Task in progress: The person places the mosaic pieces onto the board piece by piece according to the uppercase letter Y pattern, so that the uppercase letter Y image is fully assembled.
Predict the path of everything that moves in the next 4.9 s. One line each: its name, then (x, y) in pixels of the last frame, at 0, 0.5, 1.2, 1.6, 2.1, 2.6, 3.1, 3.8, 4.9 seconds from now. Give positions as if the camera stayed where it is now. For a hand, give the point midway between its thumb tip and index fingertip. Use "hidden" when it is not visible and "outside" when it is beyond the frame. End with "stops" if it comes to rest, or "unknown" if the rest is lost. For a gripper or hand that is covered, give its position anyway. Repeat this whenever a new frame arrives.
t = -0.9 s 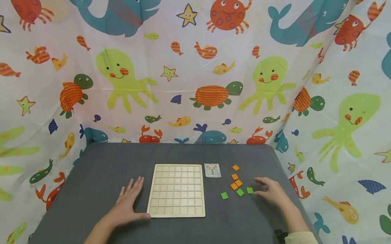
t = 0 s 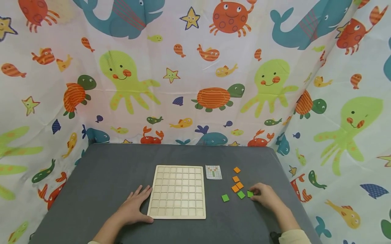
green square mosaic tile: (250, 195) (248, 187) (239, 186) (234, 185) (225, 185) (214, 185) (200, 185) (185, 191) (176, 203)
right hand: (250, 194) (248, 187) (239, 186) (233, 185) (226, 185) (215, 185) (201, 185) (187, 191) (178, 203)

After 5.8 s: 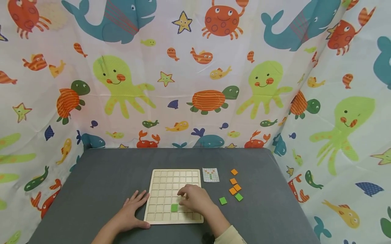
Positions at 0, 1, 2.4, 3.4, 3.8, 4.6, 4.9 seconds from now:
right hand: (181, 198) (195, 191) (211, 190) (231, 191) (239, 194) (239, 198) (236, 195)

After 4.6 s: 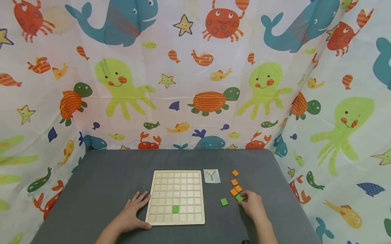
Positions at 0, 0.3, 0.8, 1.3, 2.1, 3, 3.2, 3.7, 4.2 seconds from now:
green square mosaic tile: (239, 198) (236, 195) (222, 193) (214, 192) (200, 191) (180, 195) (178, 197) (176, 201) (176, 201)
right hand: (240, 199) (237, 196) (224, 193) (216, 192) (201, 191) (182, 194) (180, 196) stops

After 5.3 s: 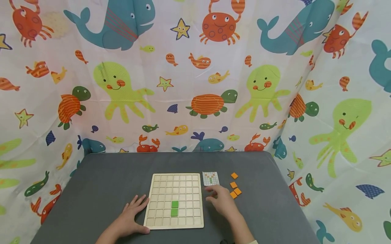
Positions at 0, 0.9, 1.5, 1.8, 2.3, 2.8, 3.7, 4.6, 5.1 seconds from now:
green square mosaic tile: hidden (223, 204) (216, 199) (207, 197) (197, 195) (188, 193) (175, 198) stops
right hand: (207, 193) (224, 204) (216, 199) (208, 197) (198, 195) (189, 193) (176, 196) (184, 190) (197, 188)

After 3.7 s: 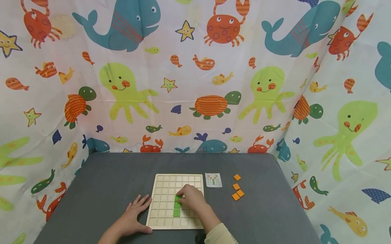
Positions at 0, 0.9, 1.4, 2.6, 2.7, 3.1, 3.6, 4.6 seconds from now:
orange square mosaic tile: (240, 193) (240, 193) (240, 193) (240, 193) (240, 193) (240, 194) (242, 195) (229, 184)
right hand: (178, 197) (187, 190) (199, 188) (240, 188) (241, 189) (241, 194) (242, 194) (228, 185)

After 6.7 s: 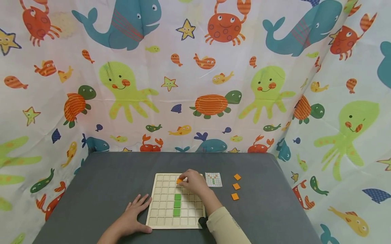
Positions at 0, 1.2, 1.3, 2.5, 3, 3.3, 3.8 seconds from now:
orange square mosaic tile: (179, 182) (165, 183) stops
right hand: (180, 181) (167, 184) (167, 183) (182, 186) (200, 186) (212, 185) (229, 190)

